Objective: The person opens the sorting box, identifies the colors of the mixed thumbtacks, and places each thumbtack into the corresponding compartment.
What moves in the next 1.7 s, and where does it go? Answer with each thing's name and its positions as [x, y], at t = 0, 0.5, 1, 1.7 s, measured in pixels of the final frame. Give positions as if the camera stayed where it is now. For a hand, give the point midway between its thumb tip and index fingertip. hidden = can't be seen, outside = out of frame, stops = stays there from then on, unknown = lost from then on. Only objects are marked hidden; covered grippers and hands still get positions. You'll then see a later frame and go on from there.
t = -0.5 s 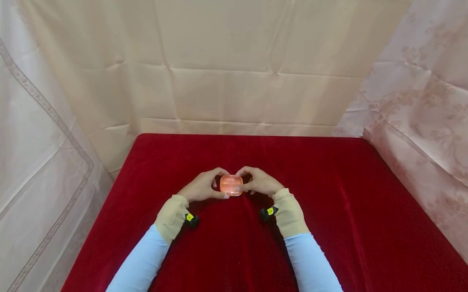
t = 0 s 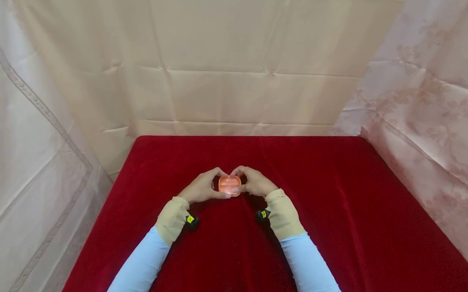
small orange sorting box with clear lid: [230, 186] [230, 185] [248, 182] [278, 181]
right hand: [234, 184] [231, 189] [248, 184] [279, 183]

